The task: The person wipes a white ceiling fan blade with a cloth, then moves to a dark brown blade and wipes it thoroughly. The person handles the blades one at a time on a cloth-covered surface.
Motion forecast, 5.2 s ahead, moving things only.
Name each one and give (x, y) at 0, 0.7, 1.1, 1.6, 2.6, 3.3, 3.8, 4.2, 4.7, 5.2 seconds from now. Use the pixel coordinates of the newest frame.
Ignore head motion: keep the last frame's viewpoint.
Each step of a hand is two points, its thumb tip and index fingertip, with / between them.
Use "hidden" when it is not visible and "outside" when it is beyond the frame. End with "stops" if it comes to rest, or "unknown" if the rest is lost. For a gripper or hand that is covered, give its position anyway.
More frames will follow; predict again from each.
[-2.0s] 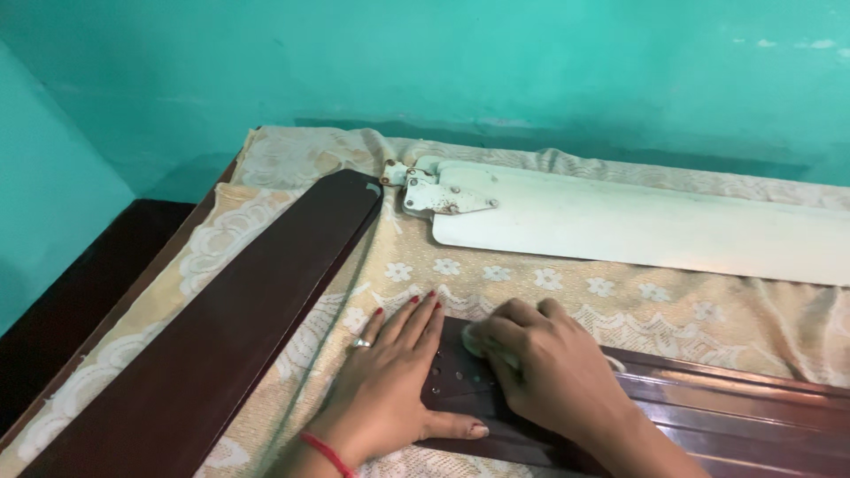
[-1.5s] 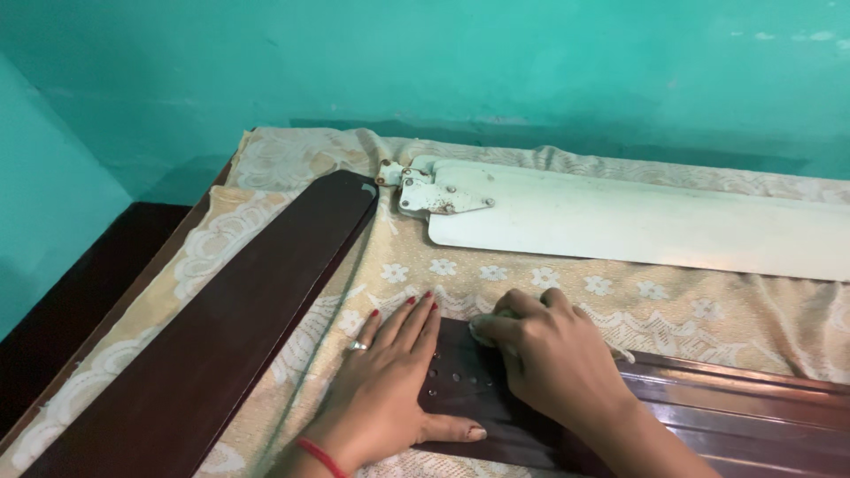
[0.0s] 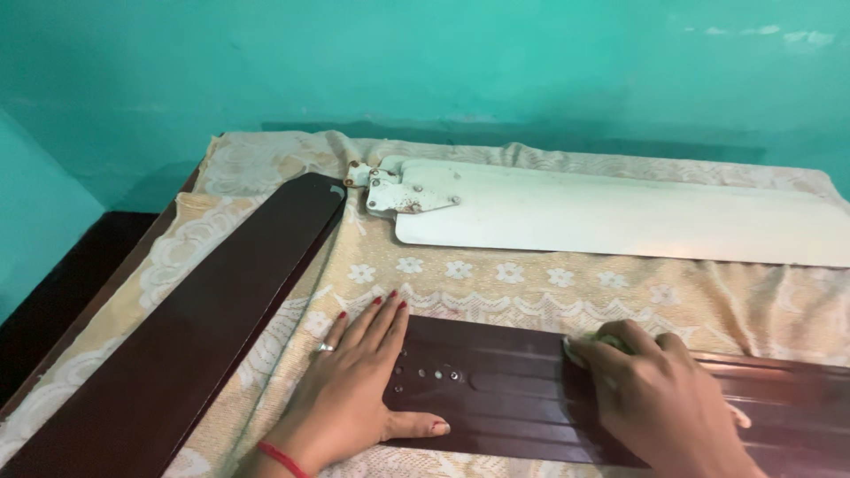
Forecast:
dark brown ribbed fan blade: (578, 396) (597, 407) (592, 403) (594, 403) (595, 405) (598, 405) (604, 400) (604, 395) (607, 400) (598, 398)
small pale green wiping cloth: (590, 351) (588, 361) (594, 354) (615, 347) (662, 352) (681, 360) (730, 348) (730, 349) (784, 367) (771, 376)
left hand: (444, 435)/(402, 304) (562, 446)/(509, 327) (563, 450)/(504, 330) (567, 458)/(509, 328) (565, 460)/(509, 330) (570, 439)/(521, 330) (649, 397)/(606, 323) (648, 396)/(603, 324) (661, 407)/(611, 324) (662, 458)/(584, 334)
right hand: (604, 371)/(573, 351) (583, 363)/(575, 351) (582, 349)/(589, 348) (608, 343)/(613, 341) (653, 344)/(656, 349) (666, 357)/(667, 354) (727, 341)/(718, 341) (715, 337)/(710, 339) (773, 357)/(764, 354) (756, 369)/(752, 353)

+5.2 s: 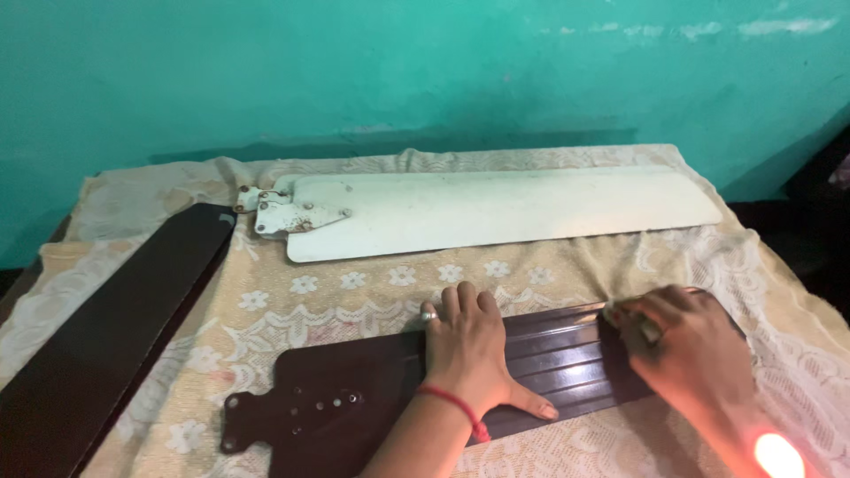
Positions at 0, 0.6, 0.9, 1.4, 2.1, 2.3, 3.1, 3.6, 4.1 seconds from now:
dark brown ribbed fan blade: (494, 376) (438, 356) (440, 357) (432, 359) (429, 356) (429, 356) (428, 358) stops
small pale green wiping cloth: (635, 321) (600, 313) (523, 281) (528, 286) (590, 277) (601, 264) (649, 268) (654, 294) (630, 290)
left hand: (552, 419)/(477, 317) (504, 368)/(477, 278) (502, 315)/(476, 267) (489, 316)/(467, 271) (490, 316)/(465, 270) (490, 318)/(466, 270) (494, 316)/(467, 267) (507, 324)/(465, 268) (507, 328)/(467, 268)
right hand: (622, 318)/(619, 304) (583, 315)/(589, 301) (514, 280)/(518, 266) (522, 280)/(525, 276) (584, 277)/(579, 274) (600, 265)/(602, 259) (647, 274)/(645, 260) (639, 289)/(641, 286) (619, 292)/(623, 285)

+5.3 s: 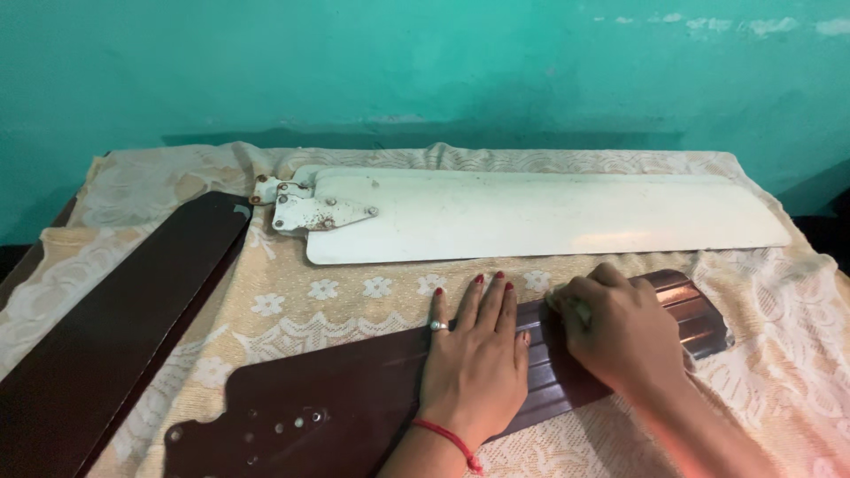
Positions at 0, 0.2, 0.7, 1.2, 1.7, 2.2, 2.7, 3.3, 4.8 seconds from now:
dark brown ribbed fan blade: (460, 380) (463, 382) (460, 381) (466, 375) (463, 381) (457, 377) (464, 380) (455, 361) (436, 380)
small pale green wiping cloth: (571, 308) (555, 355) (550, 356) (532, 306) (466, 360) (418, 380) (407, 398) (354, 389) (291, 425)
left hand: (523, 336)/(506, 287) (520, 341)/(505, 287) (516, 340)/(501, 282) (486, 338)/(468, 295) (393, 340)/(396, 291) (386, 342)/(391, 290) (378, 320)/(361, 278) (288, 351)/(292, 298) (243, 318)/(263, 288)
right hand: (569, 308)/(565, 301) (547, 367)/(539, 344) (545, 366)/(534, 348) (530, 305)/(531, 297) (465, 375)/(453, 352) (425, 399)/(413, 380) (389, 411)/(386, 389) (371, 412)/(349, 406) (285, 439)/(272, 423)

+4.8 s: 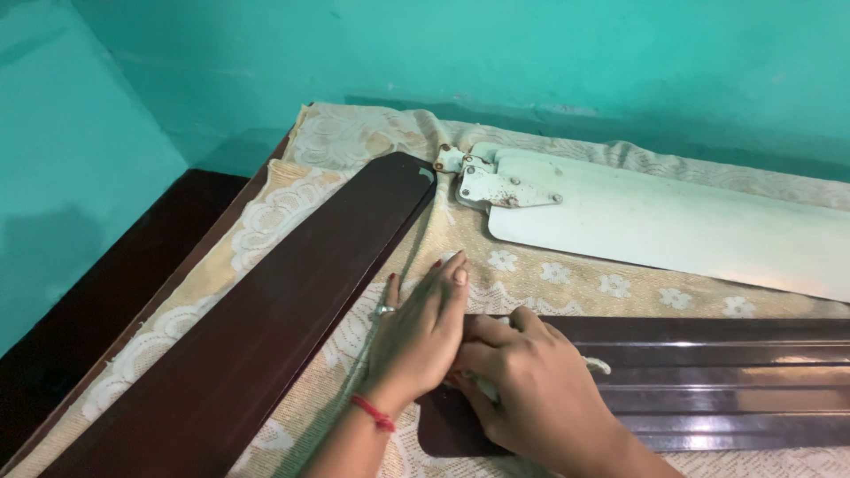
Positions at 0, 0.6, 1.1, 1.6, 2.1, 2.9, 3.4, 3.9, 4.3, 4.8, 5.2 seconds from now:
dark brown ribbed fan blade: (635, 385) (636, 388) (634, 387) (636, 384) (637, 384) (636, 383) (604, 376) (603, 365) (604, 358) (619, 370) (619, 368)
small pale green wiping cloth: (478, 381) (454, 369) (442, 378) (434, 346) (442, 359) (482, 422) (472, 416) (458, 396) (481, 372) (496, 371) (498, 388)
left hand: (455, 273)/(457, 251) (431, 275)/(433, 263) (403, 353)/(400, 341) (404, 350)/(403, 336) (404, 351)/(403, 338) (411, 347)/(403, 343) (474, 293)/(473, 252) (461, 277)/(464, 248) (460, 270)/(471, 246) (466, 283)/(477, 258) (484, 322)/(489, 278)
right hand: (471, 392)/(462, 374) (448, 373)/(438, 355) (435, 396)/(422, 385) (421, 403)/(405, 400) (439, 369)/(432, 354) (480, 440)/(464, 431) (475, 431)/(456, 421) (449, 432)/(430, 417) (476, 393)/(454, 383) (502, 389)/(477, 379) (498, 416)/(488, 399)

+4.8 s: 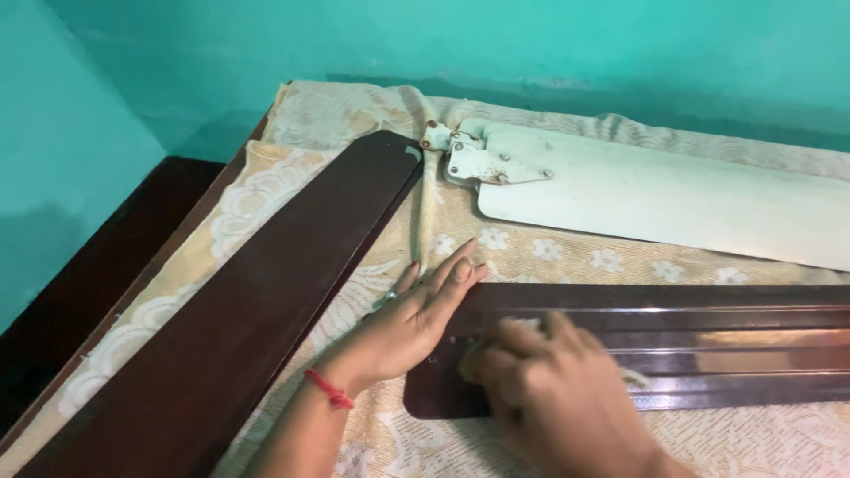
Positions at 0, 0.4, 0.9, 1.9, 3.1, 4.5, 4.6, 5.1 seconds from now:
dark brown ribbed fan blade: (619, 349) (619, 346) (612, 333) (620, 335) (647, 338) (635, 347) stops
small pale green wiping cloth: (494, 356) (496, 373) (531, 368) (559, 335) (709, 305) outside outside outside
left hand: (460, 268)/(471, 241) (480, 306)/(484, 261) (482, 309)/(482, 262) (504, 326)/(490, 266) (578, 306)/(554, 253) (617, 310)/(586, 265) stops
right hand: (501, 374)/(475, 365) (498, 401)/(487, 385) (522, 391)/(511, 377) (567, 360)/(543, 334) (698, 307)/(696, 292) outside outside outside

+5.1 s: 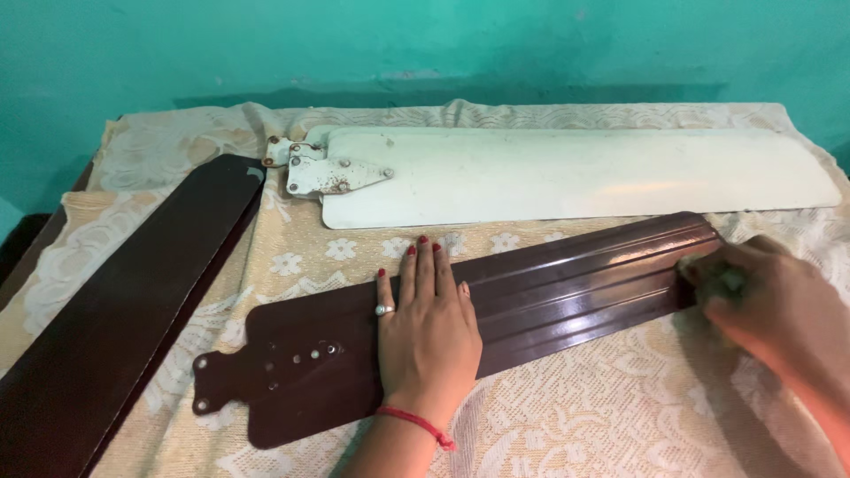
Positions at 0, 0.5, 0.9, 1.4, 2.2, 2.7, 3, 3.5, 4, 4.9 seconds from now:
dark brown ribbed fan blade: (481, 317) (480, 322) (478, 319) (478, 317) (476, 314) (474, 317) (479, 314) (485, 313) (470, 310) (468, 306)
small pale green wiping cloth: (715, 278) (693, 301) (666, 308) (715, 284) (585, 336) (556, 336) (566, 329) (574, 327) (516, 339) (405, 351)
left hand: (463, 286)/(436, 247) (463, 288)/(435, 248) (462, 286)/(434, 248) (462, 287)/(433, 247) (464, 285)/(435, 244) (464, 286)/(436, 246) (465, 286)/(437, 245) (402, 322)/(393, 274) (385, 329)/(382, 273) (362, 301)/(362, 257)
right hand: (718, 292)/(708, 265) (709, 337)/(688, 303) (656, 300)/(649, 304) (713, 298)/(706, 291) (576, 345)/(581, 333) (552, 328)/(527, 331) (565, 342)/(550, 331) (574, 318)/(544, 311) (517, 365)/(506, 353) (426, 394)/(397, 387)

